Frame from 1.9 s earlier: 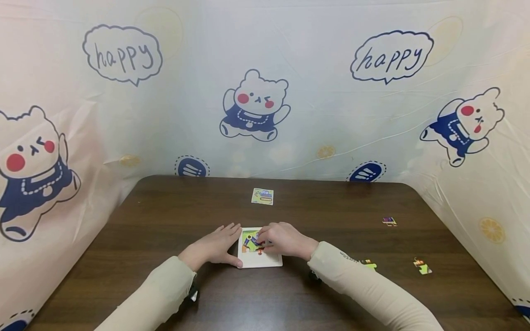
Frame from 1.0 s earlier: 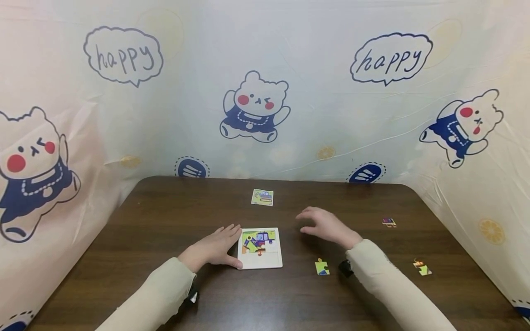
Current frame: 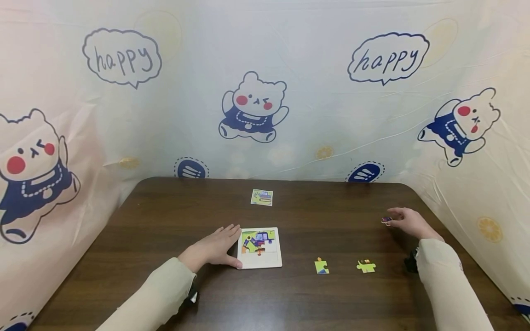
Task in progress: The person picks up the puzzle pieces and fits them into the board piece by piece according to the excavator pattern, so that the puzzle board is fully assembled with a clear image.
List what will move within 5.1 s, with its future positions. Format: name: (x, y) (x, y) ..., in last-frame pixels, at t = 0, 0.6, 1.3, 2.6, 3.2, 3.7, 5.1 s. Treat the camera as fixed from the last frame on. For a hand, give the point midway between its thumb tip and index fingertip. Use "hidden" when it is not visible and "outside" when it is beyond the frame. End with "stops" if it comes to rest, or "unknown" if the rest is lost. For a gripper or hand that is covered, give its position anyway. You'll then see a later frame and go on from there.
purple and red puzzle piece: (387, 221) (387, 222) (382, 221) (291, 225) (272, 244) stops
right hand: (380, 219) (387, 226) (380, 225) (289, 228) (269, 246) (266, 247) (261, 249)

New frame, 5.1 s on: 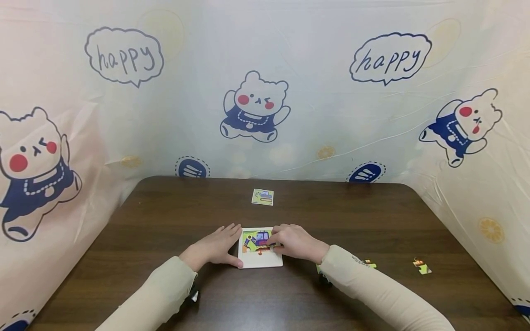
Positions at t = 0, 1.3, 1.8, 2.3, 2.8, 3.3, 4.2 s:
green and blue corner puzzle piece: (319, 269) (323, 266) (322, 267) (311, 260) (273, 258) (252, 258) (247, 258)
right hand: (262, 249) (319, 269) (321, 271) (308, 263) (271, 257) (252, 260) (243, 260)

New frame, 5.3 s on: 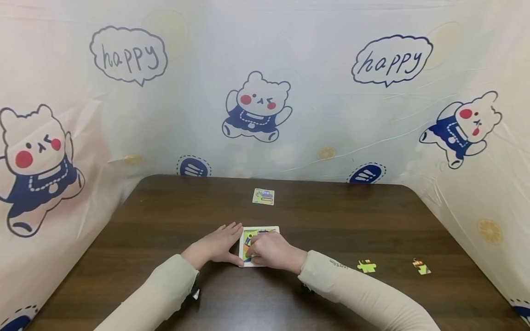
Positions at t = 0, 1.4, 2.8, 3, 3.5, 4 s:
lime green edge puzzle piece: (367, 267) (367, 267) (361, 260) (350, 253) (312, 245) (278, 248)
right hand: (243, 261) (306, 242) (355, 262) (345, 256) (307, 248) (274, 251)

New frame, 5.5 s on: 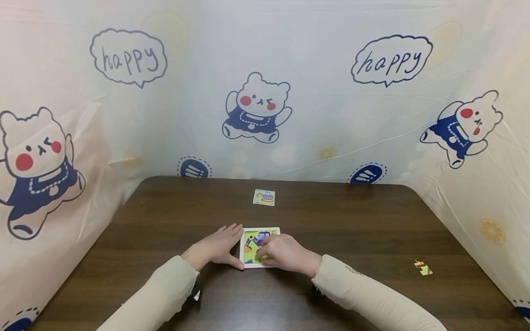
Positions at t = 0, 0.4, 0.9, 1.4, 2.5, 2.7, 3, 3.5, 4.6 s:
green and orange corner puzzle piece: (423, 268) (423, 268) (423, 268) (423, 268) (423, 268) (423, 268) (424, 268) (424, 268) (388, 244)
right hand: (252, 263) (252, 262) (252, 262) (267, 250) (396, 251) (410, 263) (417, 269) (420, 272) (381, 246)

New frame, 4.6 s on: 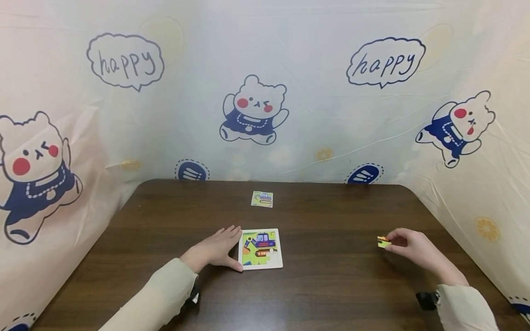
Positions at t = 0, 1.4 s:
green and orange corner puzzle piece: (384, 243) (279, 253)
right hand: (379, 246) (275, 255)

